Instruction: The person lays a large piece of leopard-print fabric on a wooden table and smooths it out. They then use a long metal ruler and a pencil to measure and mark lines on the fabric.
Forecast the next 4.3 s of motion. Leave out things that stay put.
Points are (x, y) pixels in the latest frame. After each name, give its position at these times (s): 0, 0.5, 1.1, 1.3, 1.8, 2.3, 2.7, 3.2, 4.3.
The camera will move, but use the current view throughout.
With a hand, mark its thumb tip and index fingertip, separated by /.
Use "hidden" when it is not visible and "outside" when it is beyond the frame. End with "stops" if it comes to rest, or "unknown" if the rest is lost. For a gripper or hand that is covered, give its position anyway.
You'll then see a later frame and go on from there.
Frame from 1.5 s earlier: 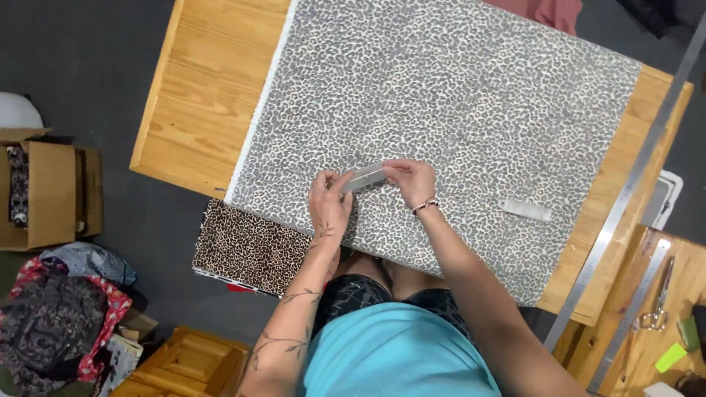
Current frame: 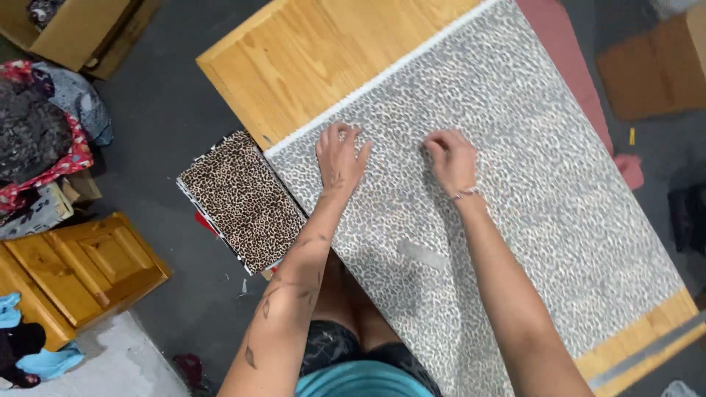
large gray leopard-print fabric: (469, 210) (468, 198) (462, 197) (460, 197) (471, 206) (481, 207) (481, 209) (487, 203) (488, 209)
left hand: (369, 142)/(358, 135) (352, 114)/(340, 103) (351, 111)/(355, 102) (352, 109)/(356, 99) (386, 102)/(382, 101) (446, 148)/(443, 108) (457, 73)/(452, 55) (449, 56)/(435, 38) (434, 53)/(437, 50)
right hand: (428, 141)/(427, 140) (367, 95)/(365, 97) (362, 96)/(360, 96) (359, 104)/(360, 88) (477, 186)/(482, 178) (454, 205)/(459, 206) (466, 170)/(464, 167) (470, 31)/(464, 34) (463, 34)/(477, 13)

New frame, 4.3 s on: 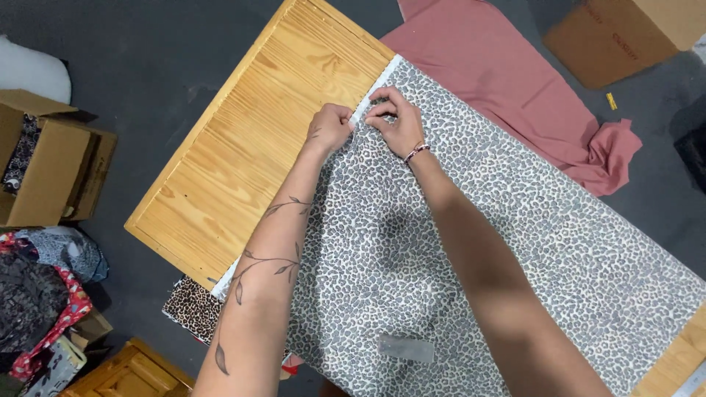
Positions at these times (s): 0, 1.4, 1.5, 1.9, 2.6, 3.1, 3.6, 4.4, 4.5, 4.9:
large gray leopard-print fabric: (458, 281) (459, 282) (459, 282) (449, 292) (441, 267) (442, 275) (453, 267) (448, 264) (450, 267) (445, 263)
small gray plastic pin box: (406, 348) (406, 348) (406, 348) (406, 348) (406, 348) (406, 348) (406, 348) (406, 348) (406, 348) (430, 349)
left hand: (355, 126)/(357, 122) (389, 329)/(391, 303) (389, 326)/(392, 299) (405, 314)/(406, 287) (373, 274)/(358, 241) (238, 282)/(233, 268) (245, 278)/(241, 270) (256, 270)/(255, 256) (253, 274)/(251, 260) (355, 324)/(352, 313)
right hand: (364, 119)/(367, 99) (438, 284)/(448, 284) (436, 284)/(446, 275) (460, 259)/(467, 259) (317, 217)/(317, 217) (276, 246)/(276, 247) (261, 257)/(264, 255) (248, 281)/(246, 258) (251, 278)/(245, 253) (442, 335)/(443, 320)

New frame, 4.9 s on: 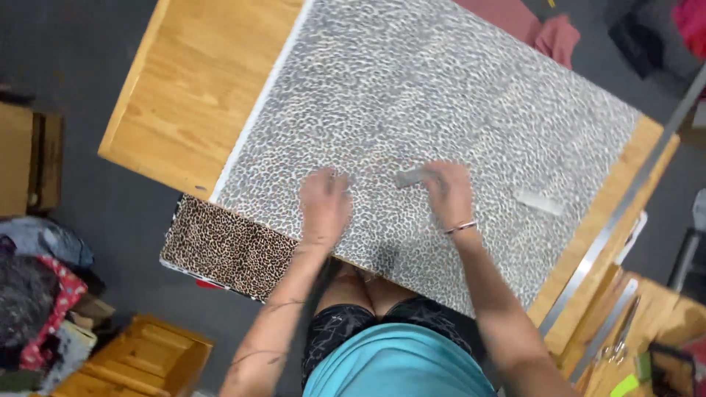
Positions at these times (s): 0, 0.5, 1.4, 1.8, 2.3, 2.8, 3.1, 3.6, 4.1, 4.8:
large gray leopard-print fabric: (419, 149) (419, 149) (442, 125) (467, 122) (475, 108) (480, 99) stops
small gray plastic pin box: (417, 176) (425, 167) (380, 135) (387, 149) (390, 142) (403, 94) (392, 88) (411, 96) (416, 88) (393, 83)
translucent plastic pin box lid: (539, 202) (539, 202) (539, 202) (539, 202) (524, 255) (515, 140) (506, 131) stops
left hand: (348, 177)/(344, 171) (415, 179)/(412, 158) (384, 138)/(364, 124) (388, 152)/(374, 139) (387, 148)/(372, 132) (394, 108)/(385, 91) (386, 104)/(376, 87) (402, 112)/(401, 94) (412, 100)/(409, 81) (398, 98)/(382, 83)
right hand: (427, 180)/(425, 165) (458, 164)/(465, 147) (420, 231)/(430, 202) (419, 262)/(434, 233) (504, 272)/(524, 237) (437, 175)/(429, 154) (402, 187)/(402, 172) (422, 109)/(426, 108) (423, 90)/(425, 89) (429, 160)/(424, 147)

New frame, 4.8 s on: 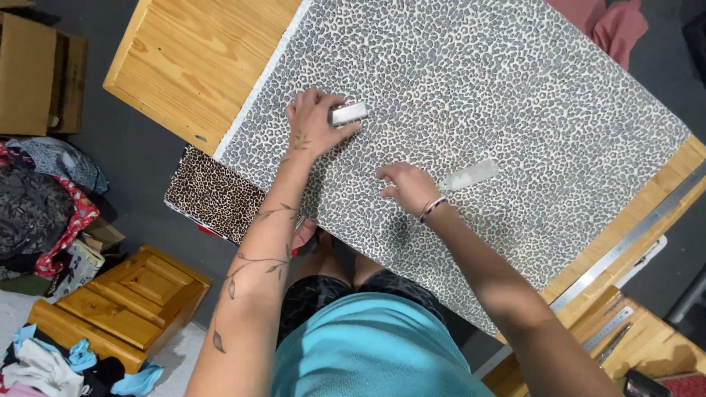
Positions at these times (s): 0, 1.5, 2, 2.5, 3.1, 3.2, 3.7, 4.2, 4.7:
large gray leopard-print fabric: (455, 132) (433, 130) (431, 117) (435, 120) (432, 114) (432, 113) (428, 100) (436, 106) (444, 126)
small gray plastic pin box: (347, 114) (336, 105) (336, 105) (336, 105) (336, 105) (336, 105) (336, 105) (336, 105) (349, 105)
left hand: (356, 126)/(343, 107) outside outside outside outside outside outside outside (363, 115)/(360, 94)
right hand: (380, 193)/(379, 177) outside outside outside outside outside outside (419, 73)/(423, 57) (495, 145)/(516, 127)

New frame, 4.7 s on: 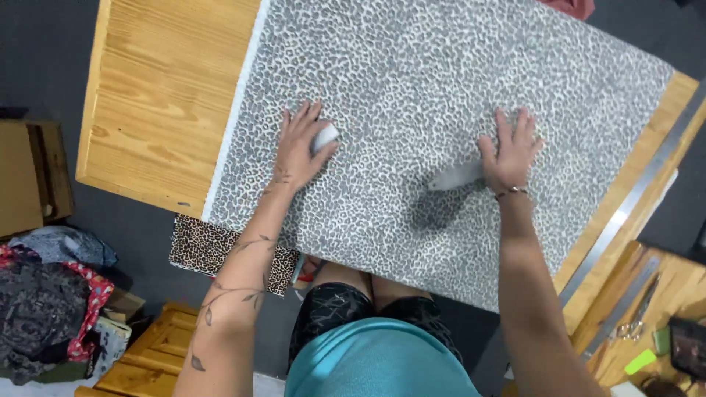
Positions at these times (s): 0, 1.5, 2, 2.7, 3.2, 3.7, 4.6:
small gray plastic pin box: (323, 138) (356, 149) (343, 146) (350, 162) (350, 159) (343, 162) (345, 167)
translucent plastic pin box lid: (457, 176) (427, 248) stops
left hand: (340, 144)/(331, 124) (359, 154)/(360, 141) (343, 154)/(338, 131) (356, 168)/(353, 145) (353, 162)/(355, 148) (352, 166)/(344, 144) (328, 155)/(316, 133)
right hand: (482, 136)/(499, 112) (366, 149)/(366, 137) (353, 134)/(349, 126) (359, 149)/(352, 142) (353, 156)/(352, 144) (350, 148)/(347, 139) (399, 141)/(393, 137)

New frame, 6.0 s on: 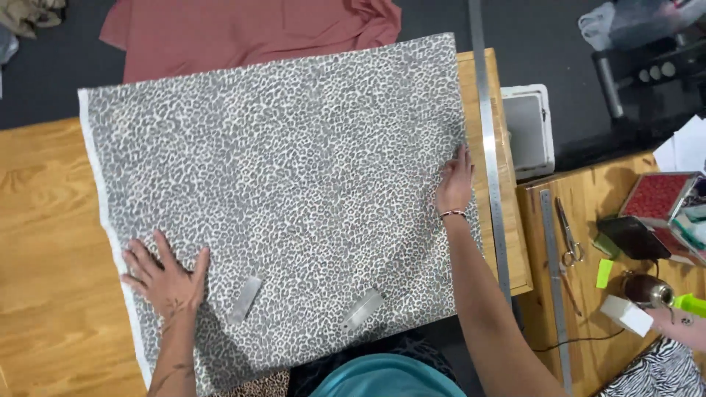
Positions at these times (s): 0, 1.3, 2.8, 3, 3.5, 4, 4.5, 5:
large gray leopard-print fabric: (292, 210) (309, 213) (331, 214) (333, 208) (344, 202) (325, 209) (323, 223) (323, 223)
left hand: (205, 252)/(154, 231) (192, 151)/(130, 138) (461, 131)/(474, 112) (464, 116)/(479, 94) (484, 106)/(488, 65) (464, 80)/(457, 40) (297, 177)/(284, 150) (197, 203)/(154, 186)
right hand: (452, 163)/(462, 145) (340, 137)/(340, 110) (449, 159)/(449, 155) (452, 143)/(452, 138) (461, 159)/(464, 148) (474, 204)/(469, 207) (372, 189)/(369, 192) (205, 204)/(190, 196)

